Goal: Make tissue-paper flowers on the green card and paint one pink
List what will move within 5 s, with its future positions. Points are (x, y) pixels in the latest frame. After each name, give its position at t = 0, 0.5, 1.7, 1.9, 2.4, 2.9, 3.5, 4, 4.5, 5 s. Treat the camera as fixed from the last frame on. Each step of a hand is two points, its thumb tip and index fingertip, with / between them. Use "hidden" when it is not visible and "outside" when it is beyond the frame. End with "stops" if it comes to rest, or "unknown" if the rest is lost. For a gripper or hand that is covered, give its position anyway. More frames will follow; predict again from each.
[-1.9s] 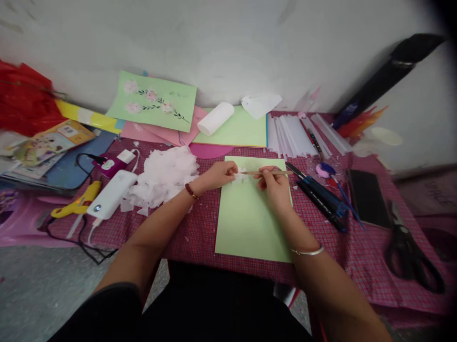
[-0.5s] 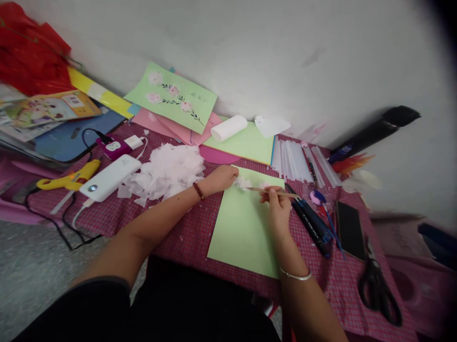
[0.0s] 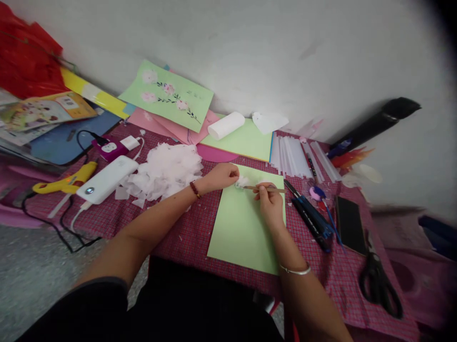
thin wooden stick tool: (264, 189) (261, 189) (278, 188) (274, 189) (269, 191) (266, 193) (256, 194) (260, 204) (261, 205) (264, 201)
small white tissue piece: hidden hidden hidden hidden hidden (196, 184) (235, 201) (237, 200) (236, 202) (235, 204)
left hand: (235, 177)/(237, 181) (239, 185)/(244, 178) (220, 156)/(217, 162) (198, 175)/(199, 177) (192, 180)/(188, 187) (196, 176)/(193, 180) (238, 194)/(234, 197) (225, 180)/(233, 193) (231, 191)/(231, 198) (231, 206)/(228, 204)
right hand: (262, 185)/(257, 188) (256, 188)/(251, 188) (274, 185)/(269, 186) (270, 185)/(265, 186) (264, 187)/(260, 188) (261, 189)/(256, 191) (241, 199)/(243, 201) (245, 204)/(245, 207) (244, 208)/(243, 209) (249, 199)/(248, 197)

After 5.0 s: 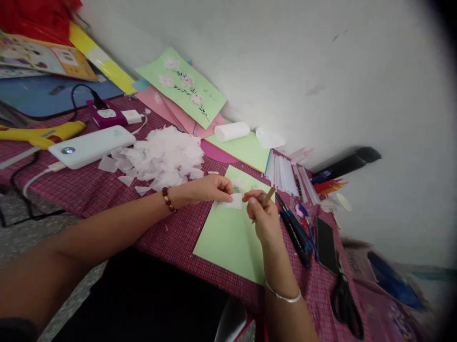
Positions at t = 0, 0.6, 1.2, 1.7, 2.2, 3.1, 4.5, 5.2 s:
thin wooden stick tool: (264, 202) (257, 204) (272, 204) (261, 204) (261, 204) (292, 201) (256, 195) (280, 201)
small white tissue piece: (236, 200) (236, 203) (249, 199) (240, 204) (237, 202) (224, 185) (234, 195) (225, 179)
small white tissue square: hidden hidden (210, 206) hidden hidden (197, 199) stops
left hand: (233, 200)/(229, 199) (233, 202)/(238, 190) (208, 200)/(214, 204) (238, 207)/(236, 201) (239, 206)/(237, 204) (226, 182)/(221, 184) (238, 192)/(239, 193) (222, 175)/(220, 175)
right hand: (250, 197)/(248, 196) (241, 199)/(244, 204) (256, 195)/(260, 201) (243, 199)/(246, 205) (244, 198)/(246, 204) (306, 191)/(290, 196) (240, 197)/(242, 201) (285, 191)/(269, 195)

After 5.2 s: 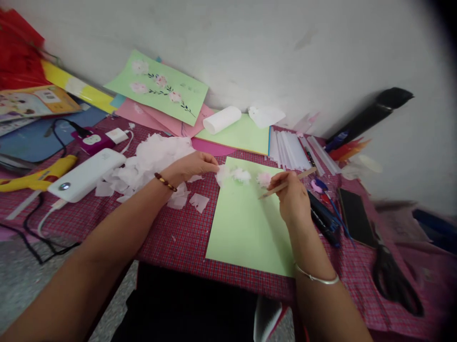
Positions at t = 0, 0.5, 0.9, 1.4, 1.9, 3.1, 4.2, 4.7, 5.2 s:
thin wooden stick tool: (288, 183) (282, 180) (271, 181) (263, 182) (254, 187) (281, 185) (270, 179) (265, 180) (272, 179)
small white tissue piece: (222, 175) (237, 179) (240, 175) (240, 175) (239, 175) hidden hidden hidden hidden
small white tissue piece: hidden hidden hidden hidden hidden (233, 164) (229, 172) (230, 171) (235, 171)
left hand: (218, 171)/(216, 172) (233, 180)/(232, 180) (234, 176)/(233, 178) (234, 175)/(234, 176) (232, 171)/(229, 172) (233, 166)/(229, 166) (226, 174)/(228, 172) (226, 173)/(224, 172) (229, 169)/(233, 169)
right hand: (291, 171)/(274, 180) (286, 170)/(273, 179) (266, 174)/(259, 181) (257, 177)/(253, 183) (246, 187)/(240, 186) (284, 172)/(266, 182) (270, 173)/(262, 176) (265, 173)/(258, 179) (274, 171)/(266, 177)

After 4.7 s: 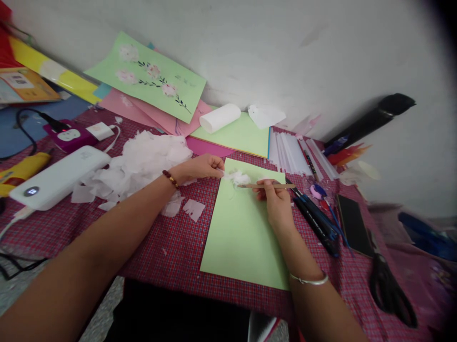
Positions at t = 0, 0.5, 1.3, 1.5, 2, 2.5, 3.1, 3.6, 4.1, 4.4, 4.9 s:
thin wooden stick tool: (266, 186) (273, 186) (275, 187) (274, 187) (275, 187) (268, 185) stops
small white tissue piece: (228, 175) (233, 175) (242, 179) (242, 178) (242, 179) (241, 178) (235, 173) stops
left hand: (224, 177)/(222, 176) (227, 173)/(231, 174) (233, 183)/(231, 185) (232, 181)/(232, 183) (232, 178)/(233, 181) (233, 176)/(234, 178) (230, 167)/(231, 166) (230, 170)/(233, 160) (230, 174)/(228, 170) (228, 172)/(229, 169) (231, 178)/(234, 172)
right hand: (266, 180)/(258, 184) (275, 178)/(266, 183) (275, 179)/(266, 185) (273, 179)/(265, 185) (273, 179)/(266, 185) (265, 179)/(259, 185) (272, 178)/(264, 184) (263, 179)/(256, 182) (267, 178)/(259, 180) (273, 179)/(265, 182) (268, 178)/(259, 181)

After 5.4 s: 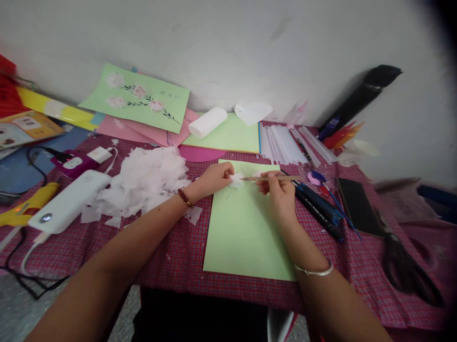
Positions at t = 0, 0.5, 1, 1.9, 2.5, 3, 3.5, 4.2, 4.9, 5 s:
thin wooden stick tool: (271, 179) (258, 181) (251, 190) (263, 182) (266, 181) (260, 182) (260, 182) (258, 183) (263, 186) (269, 183)
small white tissue square: (193, 215) (193, 215) (193, 215) (193, 215) (193, 209) (222, 174) (224, 185) (235, 177) stops
left hand: (228, 180)/(233, 177) (230, 174)/(231, 177) (226, 168)/(223, 172) (211, 181)/(214, 180) (189, 206)/(185, 207) (223, 169)/(221, 171) (225, 182)/(229, 182) (231, 180)/(233, 175) (224, 169)/(225, 173) (224, 170)/(225, 173)
right hand: (269, 171)/(261, 177) (255, 175)/(249, 182) (243, 189)/(236, 188) (260, 176)/(252, 182) (263, 174)/(255, 180) (252, 180)/(248, 182) (253, 177)/(248, 179) (250, 179)/(247, 183) (255, 183)/(248, 185) (264, 177)/(256, 181)

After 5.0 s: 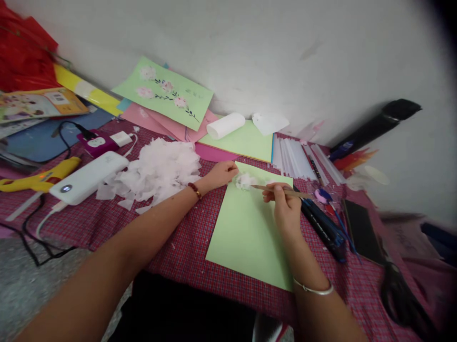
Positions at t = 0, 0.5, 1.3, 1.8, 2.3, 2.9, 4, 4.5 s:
thin wooden stick tool: (280, 192) (270, 190) (269, 188) (283, 189) (277, 190) (289, 189) (279, 192) (270, 194)
left hand: (236, 173)/(236, 176) (235, 181)/(234, 183) (228, 177)/(227, 180) (244, 192)/(242, 195) (231, 188)/(232, 191) (243, 183)/(242, 187) (236, 179)/(238, 182) (196, 90)/(205, 127)
right hand: (277, 185)/(267, 188) (265, 183)/(258, 187) (264, 183)/(257, 187) (281, 183)/(272, 185) (272, 184)/(265, 189) (287, 182)/(275, 186) (270, 187)/(262, 189) (266, 188)/(261, 196)

